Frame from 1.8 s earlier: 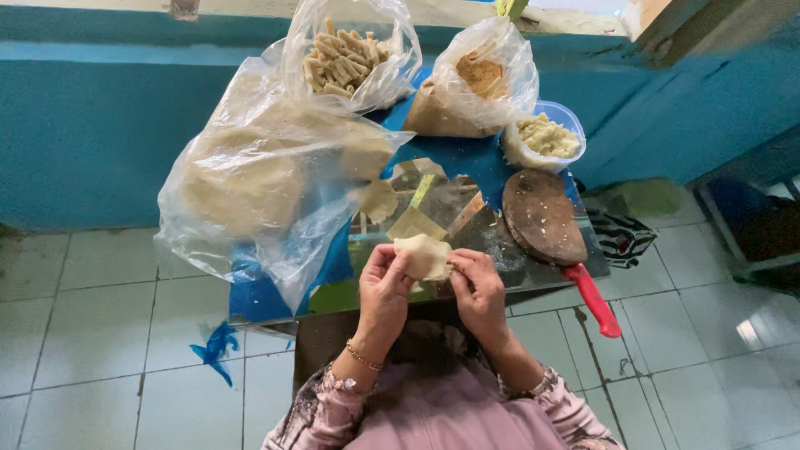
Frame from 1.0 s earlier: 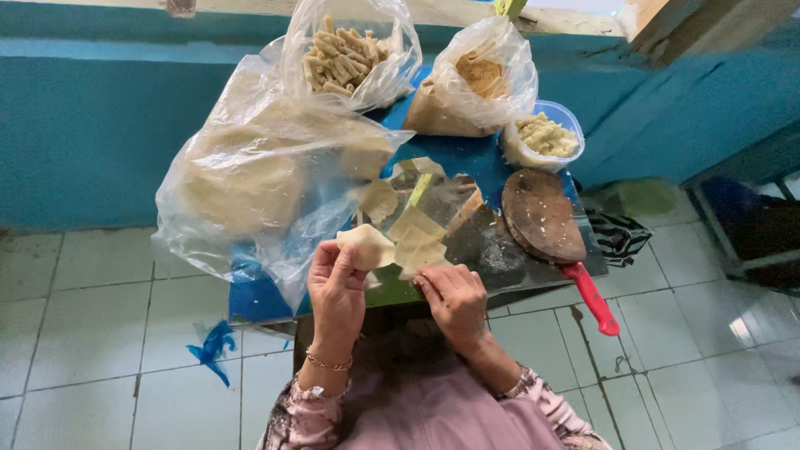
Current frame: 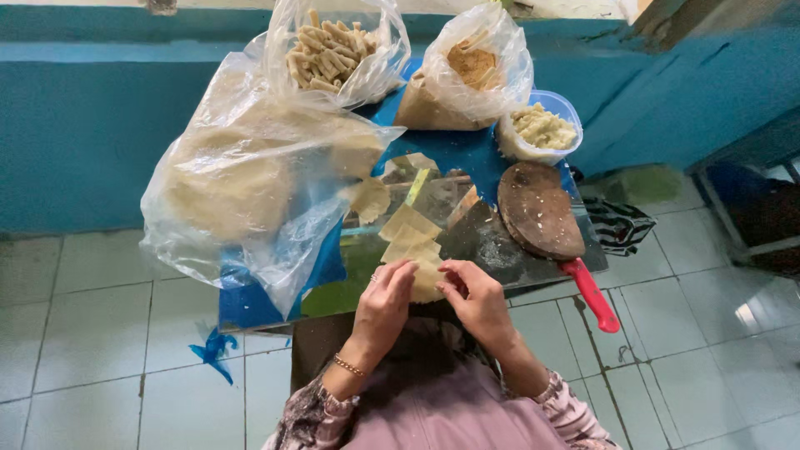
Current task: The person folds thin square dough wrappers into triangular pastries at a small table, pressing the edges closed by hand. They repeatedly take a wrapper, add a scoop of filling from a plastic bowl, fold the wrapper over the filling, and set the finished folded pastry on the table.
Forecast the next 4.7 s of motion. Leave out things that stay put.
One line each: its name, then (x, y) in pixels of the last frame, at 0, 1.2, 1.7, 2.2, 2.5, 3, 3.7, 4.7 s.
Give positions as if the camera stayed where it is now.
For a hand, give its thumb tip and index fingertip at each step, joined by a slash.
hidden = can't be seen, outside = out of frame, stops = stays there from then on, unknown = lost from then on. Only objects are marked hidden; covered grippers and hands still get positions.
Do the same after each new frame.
thin square dough wrapper: hidden (408, 254) (413, 281) (427, 276) (424, 270) stops
small stack of dough wrappers: (424, 280) (425, 283) (410, 297) (422, 292) (418, 302) (427, 321) (430, 293) (429, 292)
left hand: (408, 280)/(411, 265) (410, 252)/(408, 240) (414, 269)/(417, 265) (416, 275)/(411, 265) (411, 284)/(422, 279) (421, 313)/(426, 307) (415, 291)/(409, 292) (406, 281)/(406, 276)
right hand: (440, 284)/(443, 265) (423, 239)/(416, 234) (428, 276)/(429, 263) (451, 266)/(447, 265) (424, 308)/(429, 301) (441, 309)/(437, 299) (483, 198)/(485, 178) (528, 152)/(535, 137)

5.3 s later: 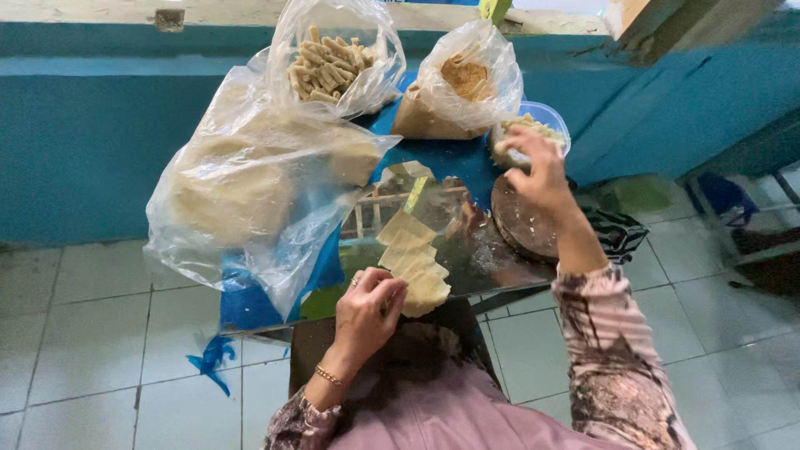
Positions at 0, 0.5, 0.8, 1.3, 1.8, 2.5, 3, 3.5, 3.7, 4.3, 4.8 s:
left hand: (403, 292)/(403, 286) (414, 305)/(414, 291) (415, 299)/(416, 289) (424, 298)/(416, 290) (408, 284)/(409, 275) (405, 287)/(408, 279) (406, 287)/(408, 281) (409, 283)/(410, 279) (415, 283)/(410, 281) (397, 309)/(397, 298) (403, 320)/(401, 308)
right hand: (510, 172)/(505, 149) (445, 284)/(416, 263) (459, 252)/(440, 224) (444, 224)/(416, 207) (438, 209)/(410, 196) (448, 264)/(426, 245) (457, 277)/(444, 256) (454, 254)/(429, 236) (453, 201)/(425, 187) (474, 82)/(475, 86) (464, 78)/(463, 80)

